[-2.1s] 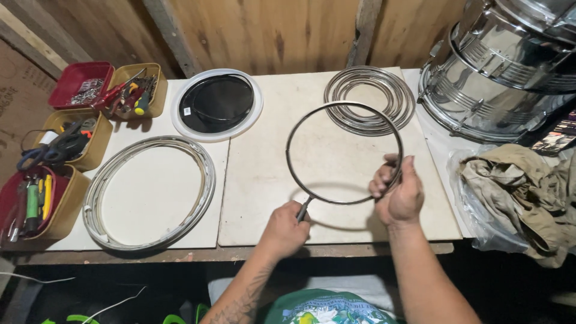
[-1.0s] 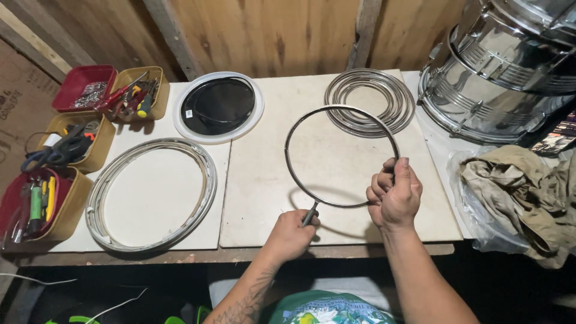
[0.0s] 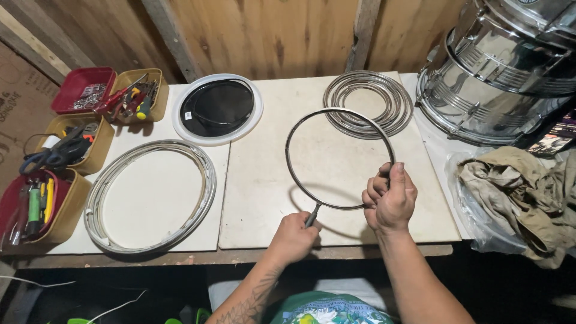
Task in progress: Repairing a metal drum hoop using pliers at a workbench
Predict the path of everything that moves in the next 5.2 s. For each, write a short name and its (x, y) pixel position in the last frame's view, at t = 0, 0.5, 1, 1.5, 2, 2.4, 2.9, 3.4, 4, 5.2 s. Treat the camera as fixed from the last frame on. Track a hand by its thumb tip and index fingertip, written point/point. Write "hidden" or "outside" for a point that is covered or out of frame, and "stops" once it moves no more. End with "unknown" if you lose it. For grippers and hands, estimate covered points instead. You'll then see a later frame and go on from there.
left hand: (316, 236)/(323, 238) (318, 237)/(326, 233) (318, 237)/(324, 237) (322, 230)/(320, 236) (309, 229)/(313, 227) (312, 231)/(318, 230) (310, 234)/(317, 232) (315, 233)/(320, 236) (322, 234)/(329, 232) (308, 229)/(312, 232)

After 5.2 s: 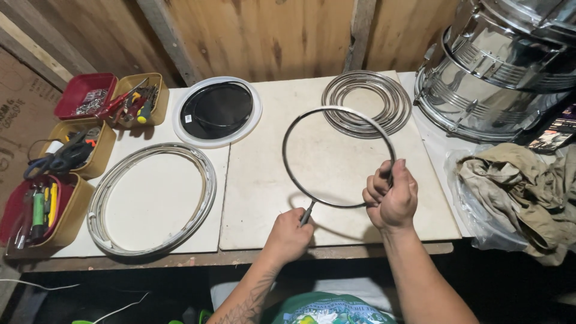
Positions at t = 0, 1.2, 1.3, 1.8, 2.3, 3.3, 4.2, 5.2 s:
dark metal pliers: (306, 215) (312, 217) (313, 218) (313, 219) (318, 219) (321, 220) (307, 215) (312, 218)
left hand: (307, 229)/(312, 232) (317, 233)/(325, 230) (319, 233)/(326, 232) (313, 231)/(319, 233) (320, 230)/(326, 232) (325, 227)/(320, 235) (310, 228)/(308, 231) (315, 232)/(319, 234)

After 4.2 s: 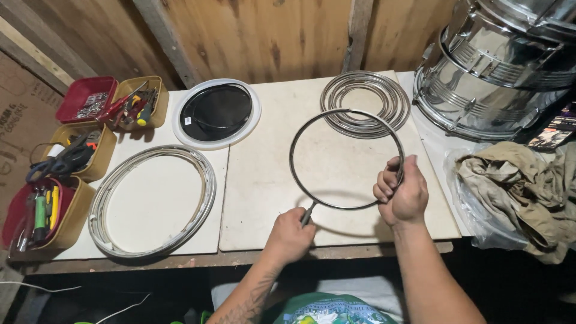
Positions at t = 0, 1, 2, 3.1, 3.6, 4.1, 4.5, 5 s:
thin dark metal hoop: (347, 159) (343, 160) (341, 159) (339, 159) (335, 156) (335, 157) (337, 156) (338, 153)
dark metal pliers: (307, 215) (312, 218) (314, 219) (321, 220) (302, 214) (309, 215) stops
left hand: (309, 228)/(308, 231) (314, 232)/(319, 234) (315, 234)/(321, 233) (327, 230)/(328, 235) (309, 228)/(310, 230) (308, 226)/(310, 230) (313, 228)/(319, 230) (314, 229)/(319, 229)
right hand: (413, 157)/(390, 165) (403, 154)/(385, 167) (402, 157)/(384, 171) (399, 167)/(380, 181) (400, 154)/(379, 160) (396, 157)/(378, 169) stops

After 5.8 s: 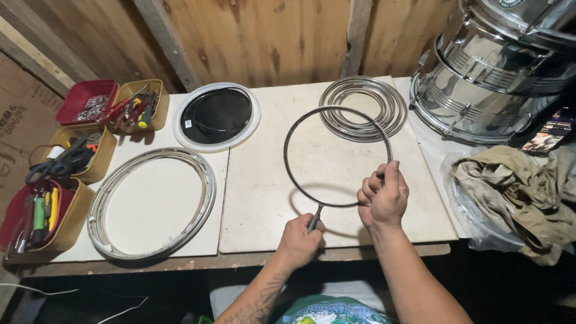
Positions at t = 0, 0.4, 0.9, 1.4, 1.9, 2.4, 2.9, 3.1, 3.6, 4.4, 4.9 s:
dark metal pliers: (315, 219) (318, 219) (298, 214) (301, 217) (301, 218) (303, 218) (301, 220) (301, 220) (305, 221) (303, 220) (311, 218)
left hand: (315, 232)/(322, 232) (320, 230)/(326, 232) (303, 228)/(307, 228) (303, 230)/(307, 232) (303, 229)/(308, 230) (308, 233)/(315, 229) (305, 233)/(314, 226) (304, 234)/(315, 227) (304, 233)/(316, 230) (307, 232)/(310, 233) (315, 233)/(324, 231)
right hand: (397, 161)/(381, 175) (393, 164)/(376, 179) (402, 153)/(379, 152) (392, 156)/(375, 161) (394, 155)/(378, 161) (388, 157)/(371, 163) stops

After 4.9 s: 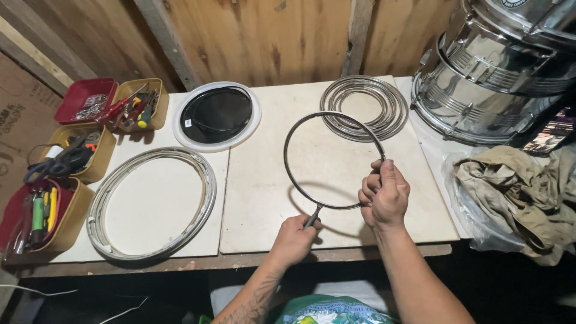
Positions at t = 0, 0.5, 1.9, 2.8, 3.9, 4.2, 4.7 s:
left hand: (316, 234)/(325, 231) (313, 229)/(315, 233) (316, 232)/(325, 233) (299, 227)/(307, 225) (306, 231)/(317, 229) stops

